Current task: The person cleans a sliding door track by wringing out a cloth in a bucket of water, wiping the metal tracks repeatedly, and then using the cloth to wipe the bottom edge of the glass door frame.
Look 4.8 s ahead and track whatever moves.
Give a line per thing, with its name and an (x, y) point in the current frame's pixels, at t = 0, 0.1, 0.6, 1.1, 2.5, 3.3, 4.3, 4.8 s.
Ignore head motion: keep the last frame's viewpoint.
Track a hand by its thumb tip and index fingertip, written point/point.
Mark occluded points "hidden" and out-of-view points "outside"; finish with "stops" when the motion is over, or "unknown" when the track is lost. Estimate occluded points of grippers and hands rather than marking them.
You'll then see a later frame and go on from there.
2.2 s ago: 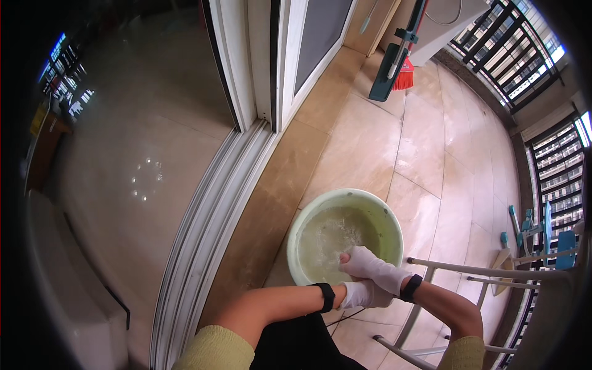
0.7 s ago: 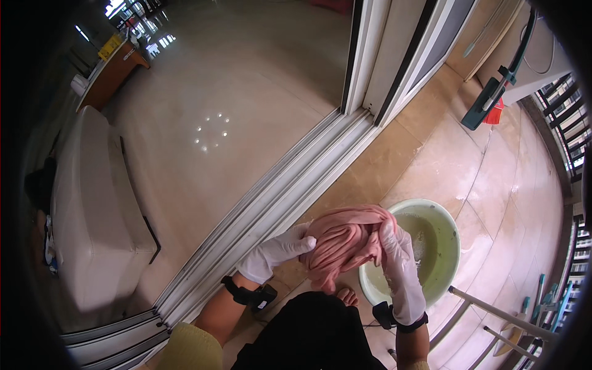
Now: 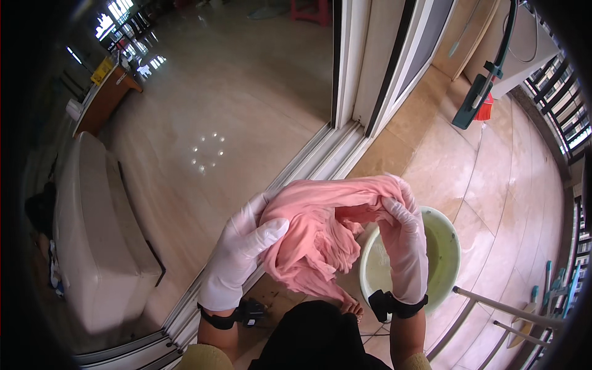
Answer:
pink cloth: (319, 227) (320, 195) (320, 176) (302, 175) (307, 169) (271, 205) (305, 160) (302, 165)
left hand: (285, 218)/(294, 191) (297, 191)/(299, 150) (280, 193)/(280, 174) (350, 175)/(342, 150) (348, 146)/(342, 129) (301, 197)/(297, 175) (351, 138)/(335, 113) (338, 153)/(332, 135)
right hand: (391, 193)/(390, 177) (423, 173)/(425, 155) (324, 256)/(322, 236) (343, 295)/(338, 287) (352, 280)/(346, 276) stops

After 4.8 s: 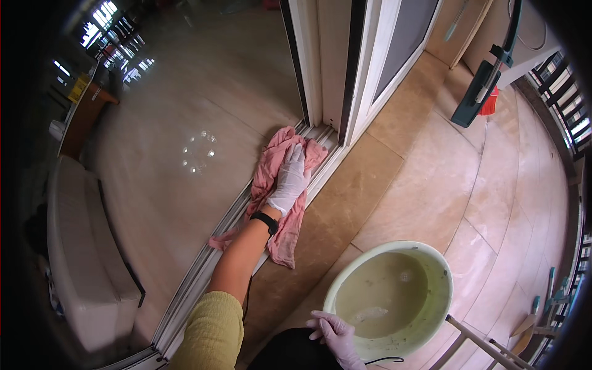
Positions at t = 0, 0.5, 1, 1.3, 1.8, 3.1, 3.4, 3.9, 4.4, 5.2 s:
pink cloth: (270, 180) (281, 169) (276, 178) (277, 169) (283, 194) (285, 194) (271, 216) (265, 211) (266, 215) (277, 213)
left hand: (313, 163)/(306, 141) (338, 140)/(325, 123) (318, 169)/(303, 150) (332, 142)/(321, 122) (300, 170)/(281, 162) (307, 155)/(313, 141) (265, 199)/(271, 194) (259, 156)/(261, 145) (297, 165)/(290, 143) (295, 151)/(304, 129)

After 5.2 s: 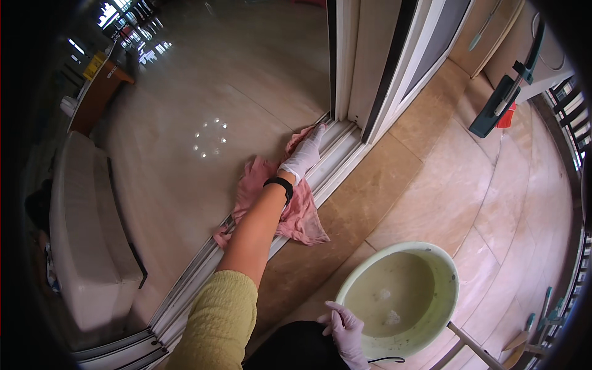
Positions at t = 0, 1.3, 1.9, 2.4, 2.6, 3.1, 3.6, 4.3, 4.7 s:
pink cloth: (289, 203) (231, 248) (221, 266) (151, 296) (223, 239) (281, 208) (264, 226) (266, 231) (247, 240)
left hand: (312, 144)/(324, 123) (267, 242)/(271, 227) (130, 260)/(137, 251) (79, 328)/(79, 322) (163, 293)/(168, 278) (278, 189)/(266, 171) (245, 216)/(244, 204) (246, 216)/(246, 203) (207, 225)/(209, 215)
right hand: (332, 311)/(327, 303) (327, 301)/(331, 286) (314, 265)/(311, 255) (322, 172)/(325, 151) (262, 173)/(256, 141) (300, 292)/(301, 271) (313, 305)/(311, 289) (312, 299)/(306, 289) (312, 300)/(306, 290)

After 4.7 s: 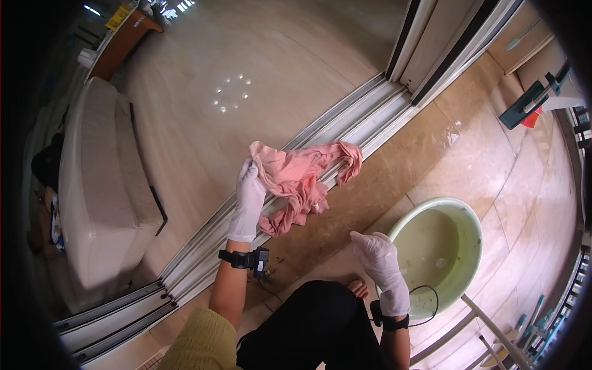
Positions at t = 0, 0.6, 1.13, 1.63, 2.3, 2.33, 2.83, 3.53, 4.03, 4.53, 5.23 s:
pink cloth: (298, 180) (312, 181) (308, 181) (309, 183) (312, 177) (315, 177) (327, 178) (319, 176) (357, 144) (363, 150) (319, 157)
left hand: (258, 161)/(261, 151) (285, 168)/(277, 153) (281, 177)/(276, 162) (269, 185)/(263, 173) (300, 157)/(300, 136) (299, 156)/(301, 135) (337, 142)/(330, 118) (304, 142)/(297, 140) (372, 99)/(372, 83) (368, 110)/(363, 99) (280, 182)/(271, 172)

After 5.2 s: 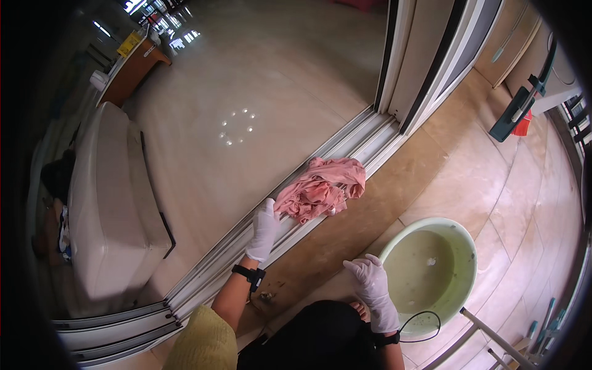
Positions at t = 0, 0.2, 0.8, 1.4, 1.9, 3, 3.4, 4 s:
pink cloth: (319, 188) (339, 196) (337, 219) (337, 224) (318, 219) (265, 228) (329, 205) (317, 205)
left hand: (283, 211)/(275, 202) (345, 236)/(341, 224) (288, 235)/(286, 218) (311, 225)/(303, 217) (279, 243)/(261, 227) (258, 262)/(258, 248) (254, 248)/(250, 242) (226, 288)/(206, 281)
right hand: (356, 270)/(348, 260) (359, 264)/(361, 245) (367, 239)/(371, 219) (376, 193)/(381, 189) (316, 198)/(324, 179) (280, 195)/(282, 193) (317, 176)/(314, 166) (293, 183)/(297, 180)

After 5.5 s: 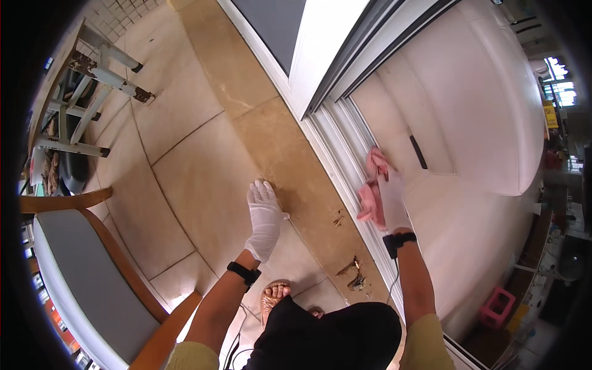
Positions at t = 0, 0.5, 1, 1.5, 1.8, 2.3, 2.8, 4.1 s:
pink cloth: (373, 190) (350, 152) (360, 178) (337, 146) (368, 205) (360, 181) (401, 271) (280, 218)
left hand: (286, 213)/(263, 180) (283, 212)/(260, 179) (282, 215)/(258, 181) (280, 211)/(258, 177) (281, 211)/(260, 177) (277, 212)/(259, 178) (275, 212)/(259, 177) (257, 208)/(282, 198)
right hand: (378, 173)/(385, 164) (356, 119)/(361, 112) (370, 171)/(369, 155) (325, 134)/(326, 115) (367, 194)/(363, 178) (366, 212)/(356, 181) (400, 281)/(396, 275) (395, 321)/(403, 314)

